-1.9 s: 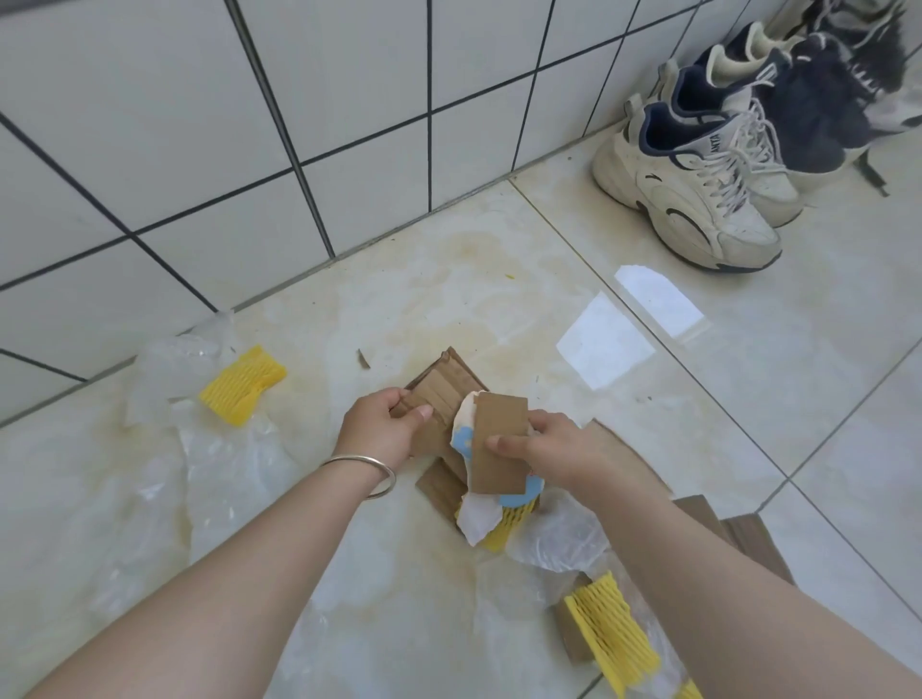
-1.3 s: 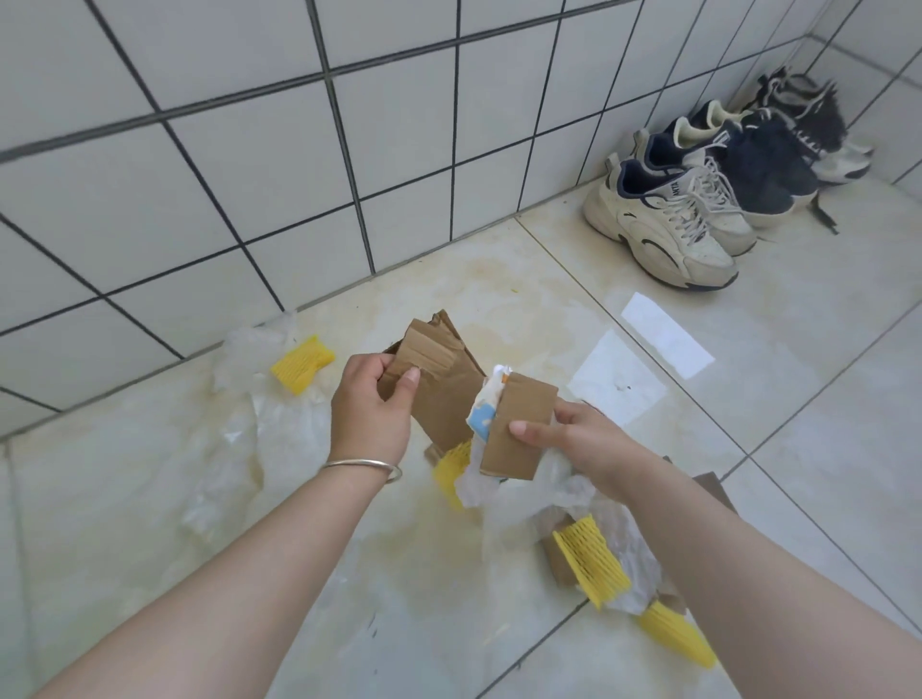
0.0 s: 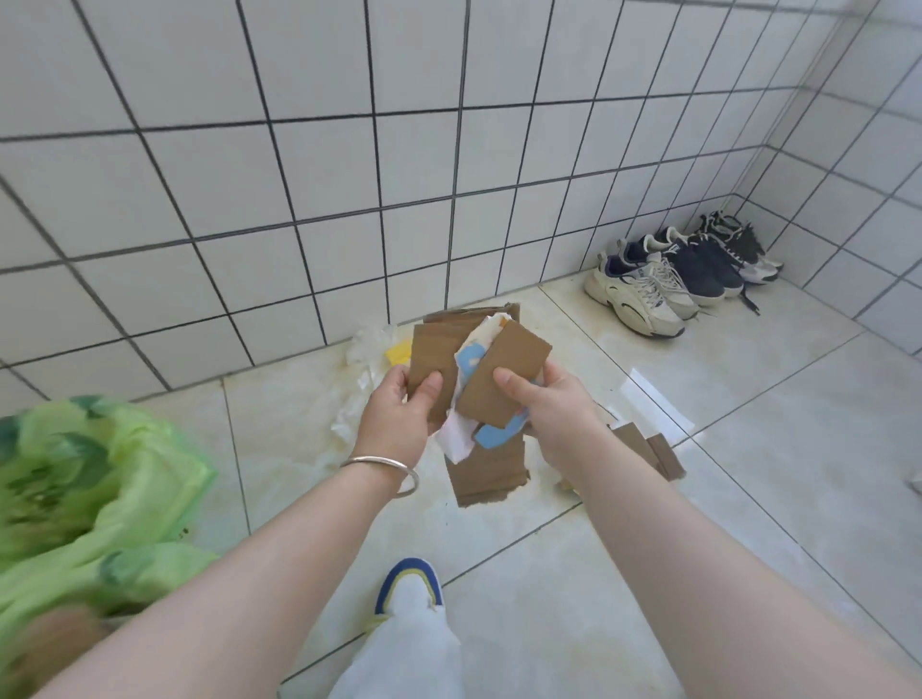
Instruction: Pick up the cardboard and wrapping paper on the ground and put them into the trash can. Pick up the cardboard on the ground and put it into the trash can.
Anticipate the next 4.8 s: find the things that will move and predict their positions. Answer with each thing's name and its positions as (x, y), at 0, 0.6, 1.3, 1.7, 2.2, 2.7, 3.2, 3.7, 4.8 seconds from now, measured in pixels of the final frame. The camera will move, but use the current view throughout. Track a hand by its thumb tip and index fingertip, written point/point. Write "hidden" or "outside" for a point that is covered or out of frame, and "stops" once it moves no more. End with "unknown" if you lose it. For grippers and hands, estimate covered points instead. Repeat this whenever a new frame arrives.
cardboard scraps with blue-white wrapping paper: (477, 396) (307, 497) outside outside (24, 671) outside hidden hidden hidden
clear plastic wrap: (557, 445) (557, 445) (557, 445) (557, 445) (557, 445) (557, 445) (557, 445) (557, 445) (600, 471)
left hand: (435, 372)/(441, 383) (315, 448)/(289, 454) outside outside (84, 678)/outside (413, 567)/(429, 518) (551, 472)/(554, 459) (650, 417)/(643, 410) (592, 475)/(606, 444)
right hand: (492, 372)/(497, 358) (367, 410)/(375, 379) (17, 639)/(41, 594) (101, 670)/(118, 639) (89, 654)/(142, 567) (426, 528)/(414, 515) (584, 484)/(569, 486) (681, 415)/(663, 417) (629, 455)/(623, 446)

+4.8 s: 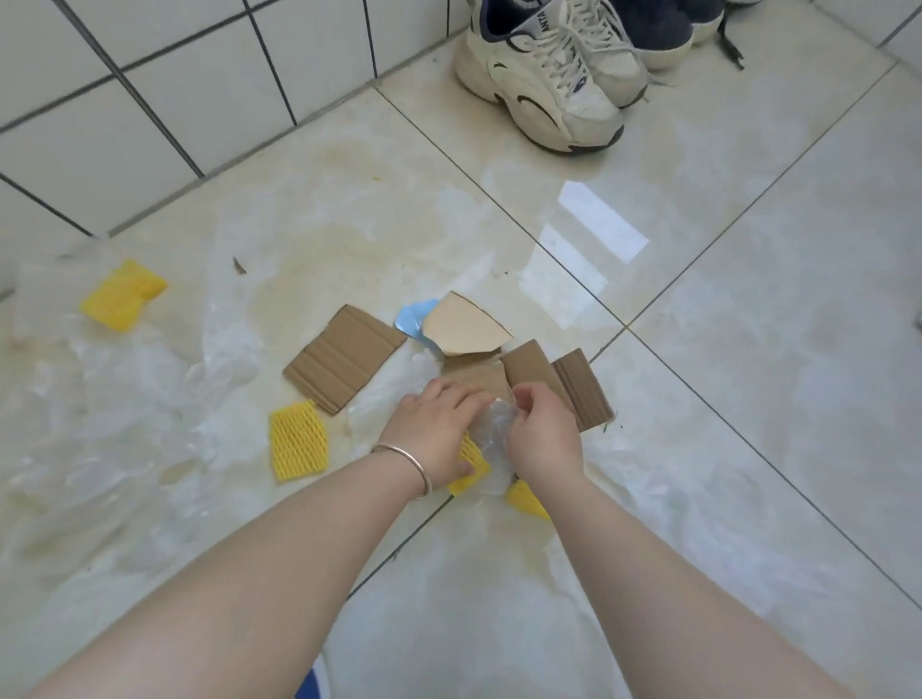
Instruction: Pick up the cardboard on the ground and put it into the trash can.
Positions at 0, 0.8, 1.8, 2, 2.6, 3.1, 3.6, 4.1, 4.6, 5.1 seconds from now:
stack of brown cardboard pieces: (526, 380) (497, 396) (501, 388) (483, 360) (412, 375) (476, 405) (478, 398) (471, 395) (460, 430) outside
yellow foam net sleeve: (468, 466) (436, 469) (431, 500) stops
clear plastic wrap: (487, 429) (406, 403) (375, 458) stops
left hand: (470, 454)/(491, 389) (412, 437)/(423, 430) (473, 405)/(452, 363) (438, 366)/(436, 368) (410, 383)/(399, 372) (452, 407)/(440, 410) (440, 405)/(428, 405) (430, 407)/(418, 404) (417, 443)/(409, 430) outside
right hand: (524, 411)/(519, 385) (517, 401)/(524, 405) (539, 380)/(547, 384) (531, 364)/(532, 368) (550, 400)/(549, 391) (534, 398)/(595, 404) (529, 398)/(568, 405) (528, 393)/(536, 386) (518, 410)/(504, 422) (217, 694)/(238, 662)

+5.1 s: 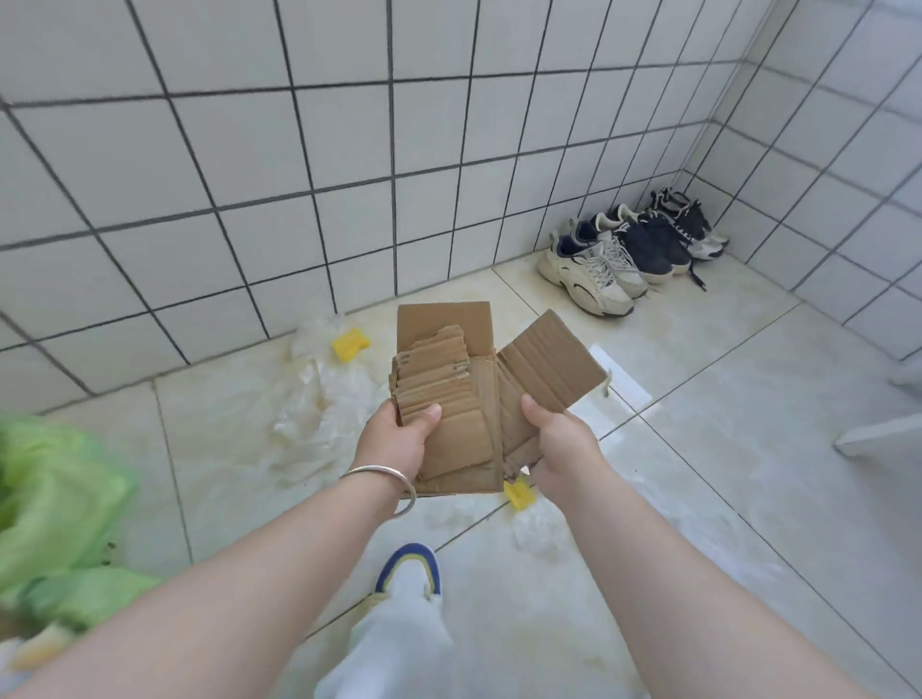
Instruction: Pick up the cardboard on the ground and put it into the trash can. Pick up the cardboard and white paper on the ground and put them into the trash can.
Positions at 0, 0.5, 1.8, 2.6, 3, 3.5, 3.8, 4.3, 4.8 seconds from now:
stack of brown cardboard pieces: (473, 401) outside outside outside outside outside outside hidden hidden
left hand: (434, 403)/(431, 397) outside outside outside outside outside (338, 619)/(362, 564) (497, 504)/(501, 511) (510, 423)/(521, 419)
right hand: (517, 400)/(518, 399) (189, 476)/(214, 451) (34, 688)/(85, 626) outside outside outside (345, 616)/(322, 595) (513, 506)/(508, 511) (528, 428)/(520, 430)

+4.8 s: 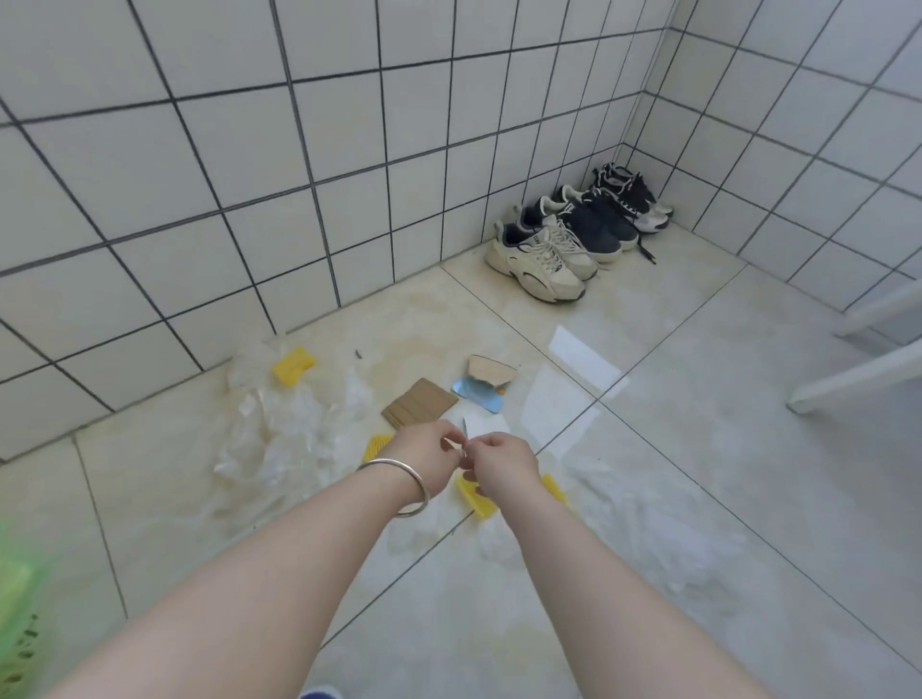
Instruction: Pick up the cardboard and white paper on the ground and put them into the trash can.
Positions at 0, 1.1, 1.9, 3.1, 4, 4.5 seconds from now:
square corrugated cardboard piece: (418, 405) (418, 405) (430, 399) (446, 364) (451, 380) (455, 378)
torn white paper: (484, 424) (484, 424) (487, 447) (511, 370) (512, 381) (492, 388)
left hand: (452, 445)/(465, 437) (426, 421)/(428, 418) (428, 415)/(418, 400) (441, 355)/(443, 360) (446, 370)/(445, 374) (455, 374)/(454, 374)
right hand: (472, 446)/(462, 451) (480, 432)/(486, 426) (486, 449)/(518, 428) (508, 361)/(515, 377) (512, 373)/(523, 377) (498, 379)/(507, 387)

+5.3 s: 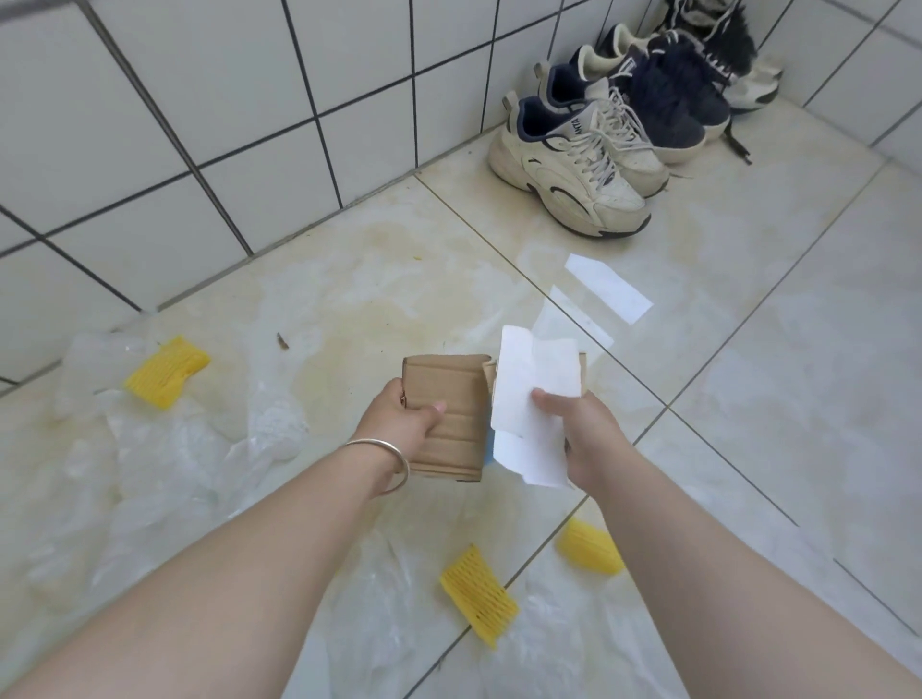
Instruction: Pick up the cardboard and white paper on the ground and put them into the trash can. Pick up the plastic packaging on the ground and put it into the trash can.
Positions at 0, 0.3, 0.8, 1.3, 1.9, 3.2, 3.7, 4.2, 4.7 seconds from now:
square corrugated cardboard piece: (447, 417) (434, 443) (372, 515) outside hidden hidden hidden hidden hidden
torn white paper: (534, 404) (501, 426) (435, 503) outside hidden hidden hidden hidden hidden
blue and tan carton scrap: (491, 396) (456, 404) (379, 474) outside hidden hidden hidden hidden hidden
left hand: (443, 401)/(433, 393) (443, 430)/(434, 417) (364, 481)/(386, 485) outside unknown
right hand: (529, 395)/(532, 383) (494, 419)/(487, 406) (430, 499)/(428, 471) outside unknown

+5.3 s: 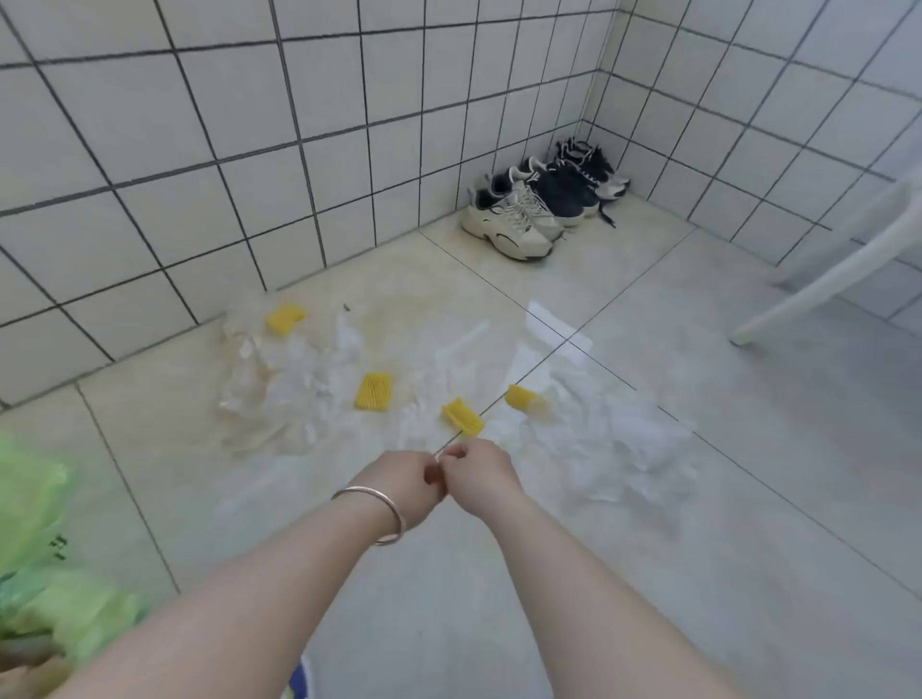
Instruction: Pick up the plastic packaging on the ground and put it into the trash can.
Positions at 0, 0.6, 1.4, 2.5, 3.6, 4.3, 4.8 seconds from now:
thin white plastic packaging: (612, 432) (612, 432) (612, 432) (596, 413) (595, 425) (555, 374) (409, 295)
left hand: (441, 478)/(438, 486) (580, 418)/(584, 411) (603, 451)/(596, 409) (593, 401)/(594, 400) (594, 415)/(593, 406) (566, 362)/(556, 354) (400, 290)/(394, 287)
right hand: (449, 461)/(434, 460) (595, 405)/(578, 404) (645, 438)/(650, 420) (614, 404)/(611, 410) (603, 402)/(595, 400) (559, 356)/(547, 355) (393, 288)/(380, 267)

